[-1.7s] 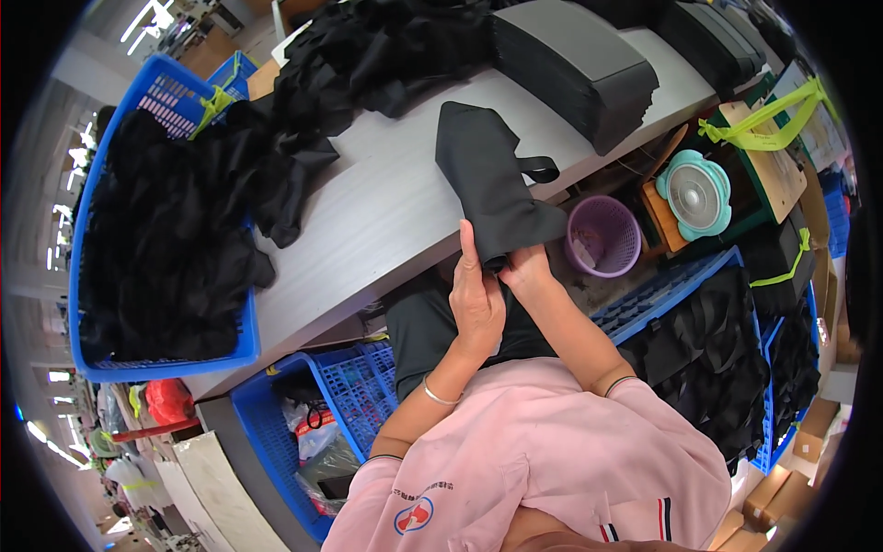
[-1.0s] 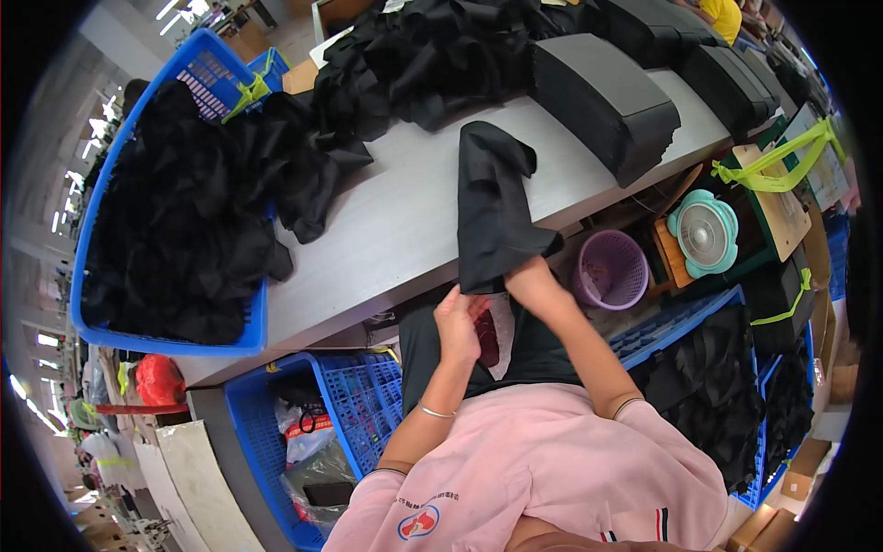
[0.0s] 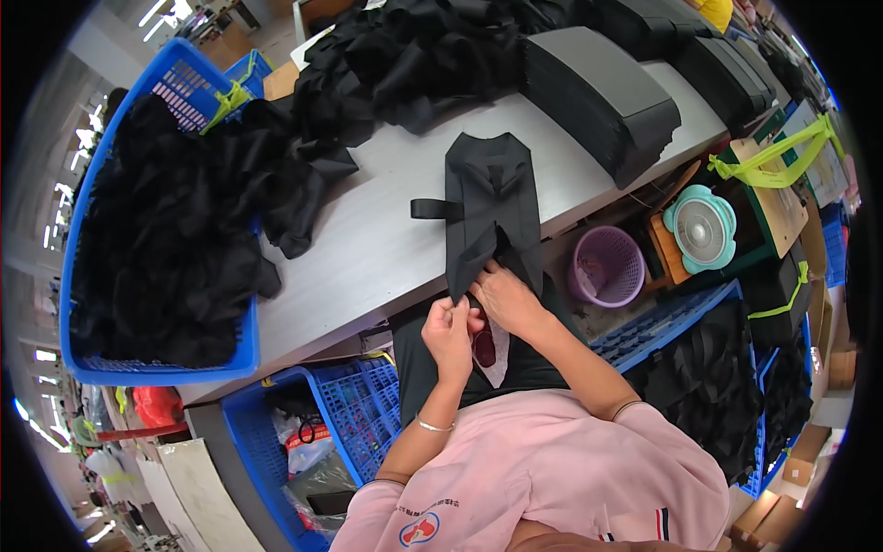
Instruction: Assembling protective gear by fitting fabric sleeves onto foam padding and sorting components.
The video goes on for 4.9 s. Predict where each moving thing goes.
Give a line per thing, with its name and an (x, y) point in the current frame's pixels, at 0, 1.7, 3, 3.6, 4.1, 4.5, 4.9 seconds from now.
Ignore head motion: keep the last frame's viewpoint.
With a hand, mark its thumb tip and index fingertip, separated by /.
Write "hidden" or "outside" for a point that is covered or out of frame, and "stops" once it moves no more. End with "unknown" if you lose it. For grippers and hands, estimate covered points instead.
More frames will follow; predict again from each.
black fabric sleeve: (491, 214) (487, 240) hidden hidden hidden hidden hidden
black fabric sleeve: (301, 201) (301, 201) (301, 201) (307, 202) (432, 246) (481, 217) (519, 240)
left hand: (467, 303)/(465, 300) (485, 244)/(477, 204) (435, 260)/(440, 253) (366, 197)/(351, 179) (437, 301)/(436, 298) (515, 298)/(476, 247) (513, 293)/(529, 276)
right hand: (473, 291)/(466, 280) (530, 275)/(530, 259) (648, 461)/(645, 467) (612, 394)/(613, 404) (490, 280)/(482, 256) (491, 265)/(482, 258) (498, 298)/(493, 287)

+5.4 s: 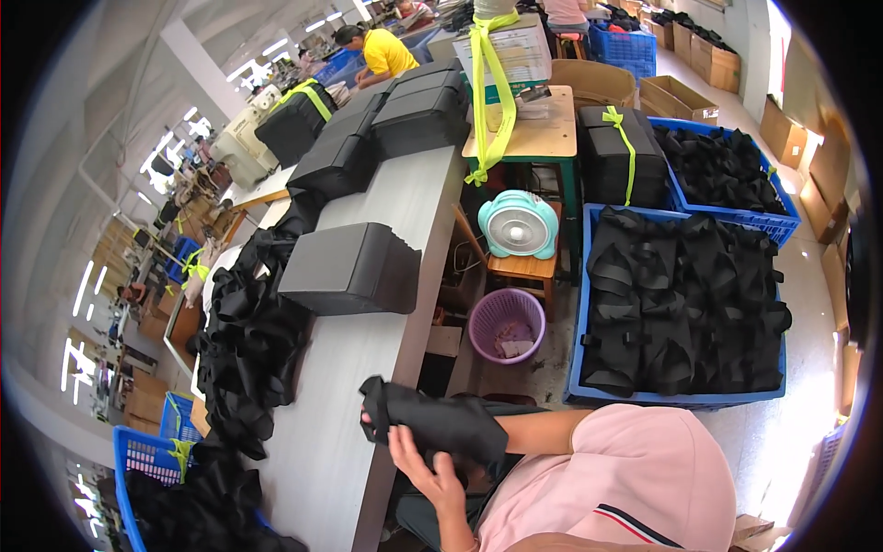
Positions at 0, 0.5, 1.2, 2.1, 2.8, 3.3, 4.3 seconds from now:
black fabric sleeve: (435, 425) (437, 459) (450, 452) (405, 387) (328, 477) (351, 470) (367, 512)
left hand: (443, 450)/(407, 432) (344, 465)/(337, 442) (361, 461)/(361, 456) (425, 449)/(431, 448) (290, 462)/(303, 458) (363, 463)/(367, 466) (338, 478)/(341, 444)
right hand: (426, 424)/(410, 431) (440, 463)/(423, 470) (438, 471)/(424, 480) (363, 391)/(357, 400) (435, 466)/(419, 446) (402, 425)/(382, 413) (431, 447)/(428, 449)

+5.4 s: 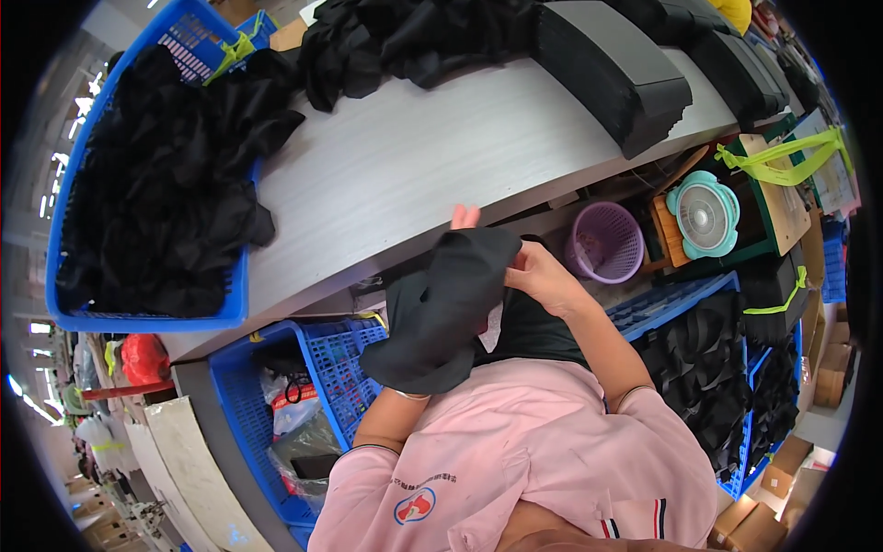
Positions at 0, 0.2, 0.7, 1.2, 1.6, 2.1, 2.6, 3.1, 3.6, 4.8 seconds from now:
black fabric sleeve: (444, 306) (429, 290) (429, 239) (469, 286) (430, 213) (439, 162) (459, 156) (452, 152) (444, 151) (436, 134)
left hand: (490, 268)/(496, 231) (471, 284)/(471, 252) (426, 270)/(429, 239) (439, 276)/(475, 260) (393, 252)/(417, 242) (359, 224)/(363, 213) (408, 162)/(439, 160) (433, 164)/(448, 166) (438, 173)/(430, 162) (474, 230)/(473, 209)
right hand: (489, 274)/(483, 271) (511, 251)/(502, 256) (526, 203)/(525, 163) (500, 228)/(492, 204) (523, 227)/(520, 226) (518, 176)/(507, 181) (512, 165)/(481, 164) (479, 190)/(478, 172) (483, 183)/(488, 171) (611, 78)/(625, 81)

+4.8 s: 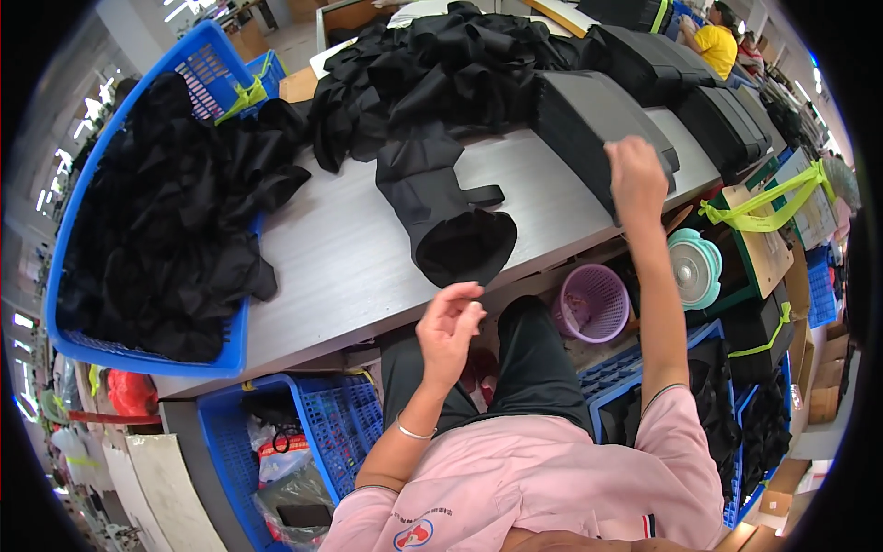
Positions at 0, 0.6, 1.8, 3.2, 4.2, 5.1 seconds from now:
black fabric sleeve: (441, 207) (441, 207) (488, 225) (517, 238) (485, 229) (508, 323)
dark gray foam padding sheet: (618, 121) (551, 317) hidden hidden hidden hidden
left hand: (474, 305)/(472, 284) (528, 314)/(579, 310) (510, 314)/(529, 298) (498, 336)/(479, 290) (491, 337)/(495, 336) (462, 325)/(473, 312)
right hand: (606, 154)/(618, 157) (559, 365)/(556, 364) (497, 295)/(496, 276) (526, 267)/(512, 257) (458, 313)/(461, 291) (556, 335)/(544, 331)

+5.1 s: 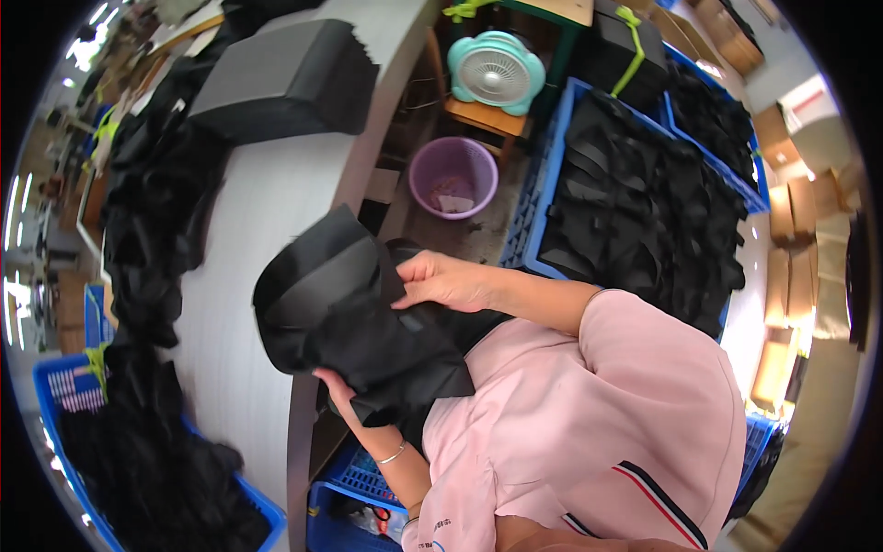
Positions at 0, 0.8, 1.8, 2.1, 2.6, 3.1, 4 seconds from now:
black fabric sleeve: (356, 317) (610, 273) hidden hidden hidden hidden hidden
black fabric sleeve: (210, 469) (210, 469) (215, 439) (223, 418) (227, 358) (238, 329) (328, 309)
left hand: (329, 359)/(335, 330) (368, 347)/(383, 332) (281, 406)/(276, 408) (326, 379)/(292, 379) (293, 330)/(274, 328) (322, 305)/(286, 301) (382, 334)/(347, 320)
right hand: (387, 296)/(378, 300) (650, 243)/(667, 227) (410, 246)/(381, 221) (311, 336)/(287, 342) (355, 306)/(339, 296) (314, 275)/(288, 260) (274, 273)/(263, 254)

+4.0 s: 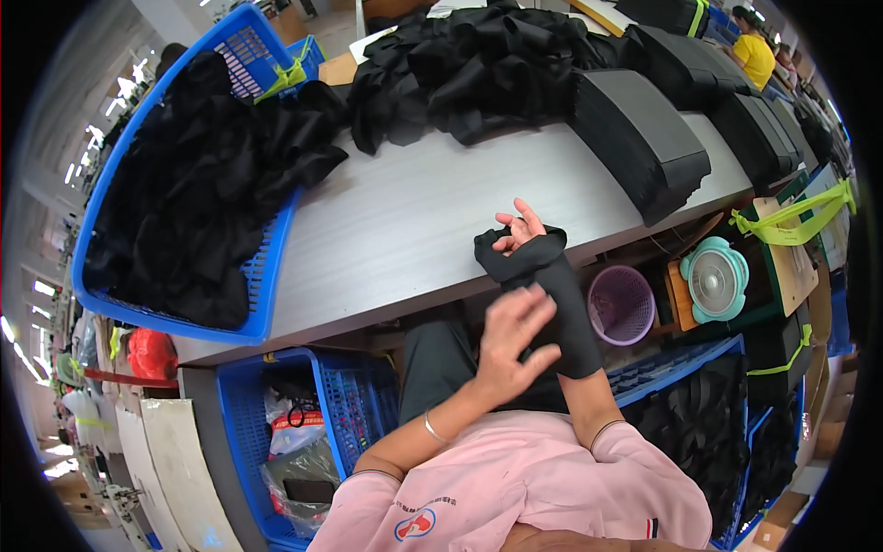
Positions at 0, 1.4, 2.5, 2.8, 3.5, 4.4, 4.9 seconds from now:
black fabric sleeve: (548, 293) (504, 253) (515, 464) (563, 482) (474, 429) (522, 432) (531, 324)
left hand: (554, 344)/(553, 313) (466, 233)/(482, 238) (455, 327)/(463, 341) (517, 376)/(537, 370) (462, 289)/(463, 257) (499, 335)/(514, 314) (520, 316)/(519, 273)
right hand: (515, 224)/(514, 203) (486, 229)/(487, 212) (515, 393)/(494, 385) (532, 336)/(524, 333) (495, 370)/(490, 372) (581, 288)/(564, 300) (539, 293)/(545, 262)

